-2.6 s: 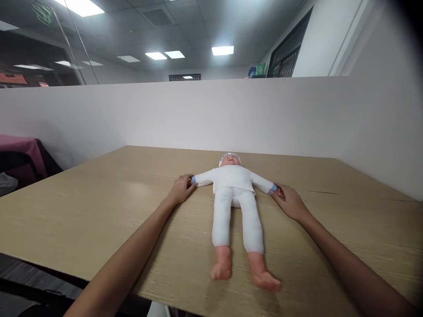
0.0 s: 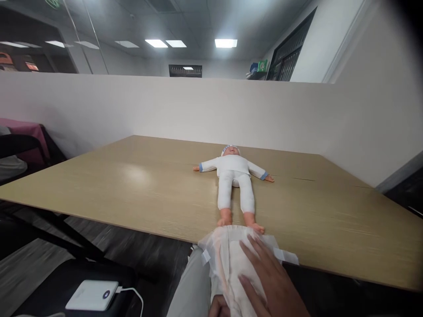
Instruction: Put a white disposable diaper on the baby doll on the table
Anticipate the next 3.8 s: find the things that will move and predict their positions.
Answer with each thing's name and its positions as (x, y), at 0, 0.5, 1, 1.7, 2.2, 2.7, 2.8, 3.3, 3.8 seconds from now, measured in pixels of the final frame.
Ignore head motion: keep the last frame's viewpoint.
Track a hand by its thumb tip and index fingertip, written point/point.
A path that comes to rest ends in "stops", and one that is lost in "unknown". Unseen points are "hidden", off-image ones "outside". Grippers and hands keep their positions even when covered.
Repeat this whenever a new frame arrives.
baby doll in white clothes: (235, 176) (235, 176) (236, 175) (242, 164) (241, 158) (234, 166) (236, 169) (233, 174) (233, 173)
white disposable diaper: (237, 266) (238, 259) (237, 262) (237, 232) (234, 215) (232, 199) stops
right hand: (247, 279)/(243, 250) (234, 261)/(230, 235) (235, 260)/(230, 236) (234, 214)/(229, 200) unknown

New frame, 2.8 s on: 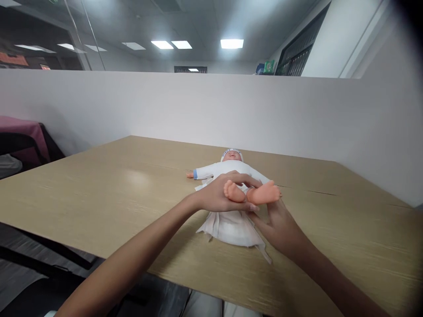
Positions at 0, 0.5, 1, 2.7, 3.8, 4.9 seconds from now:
baby doll in white clothes: (237, 183) (234, 187) (234, 185) (232, 195) stops
white disposable diaper: (230, 222) (230, 222) (230, 222) (232, 196) (233, 203) (232, 197)
left hand: (260, 212)/(265, 191) (202, 232)/(216, 216) (201, 229)/(221, 219) unknown
right hand: (249, 205)/(246, 185) (268, 230)/(253, 230) (265, 233)/(251, 230) (253, 184)/(251, 187) (263, 193)/(270, 205) (251, 199)/(244, 182)

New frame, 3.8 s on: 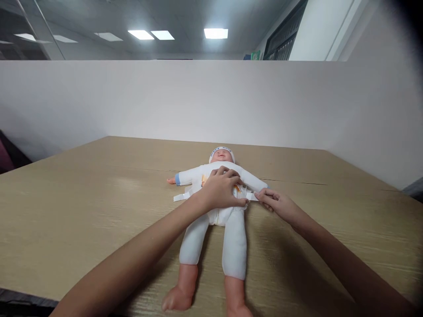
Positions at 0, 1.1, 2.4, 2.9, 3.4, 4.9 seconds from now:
white disposable diaper: (221, 206) (219, 200) (216, 204) (217, 203) (216, 204) (216, 199)
left hand: (248, 203)/(244, 187) (191, 186)/(193, 179) (204, 170)/(205, 175) (206, 177)/(202, 176) (204, 230)/(201, 237) (210, 212)/(201, 208)
right hand: (253, 193)/(262, 205) (239, 201)/(231, 183) (209, 174)/(206, 172) (215, 176)/(212, 170) (228, 241)/(229, 239) (221, 224)/(227, 216)

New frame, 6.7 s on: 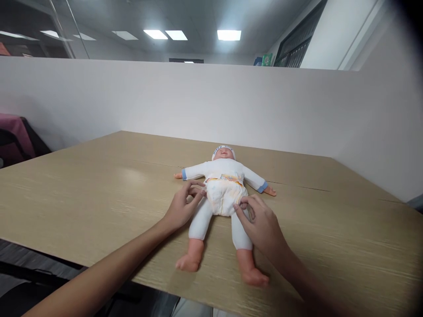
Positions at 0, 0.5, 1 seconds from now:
left hand: (205, 191)/(204, 188) (199, 189)/(205, 190) (200, 181)/(199, 169)
right hand: (238, 204)/(239, 206) (248, 196)/(247, 199) (253, 185)/(256, 176)

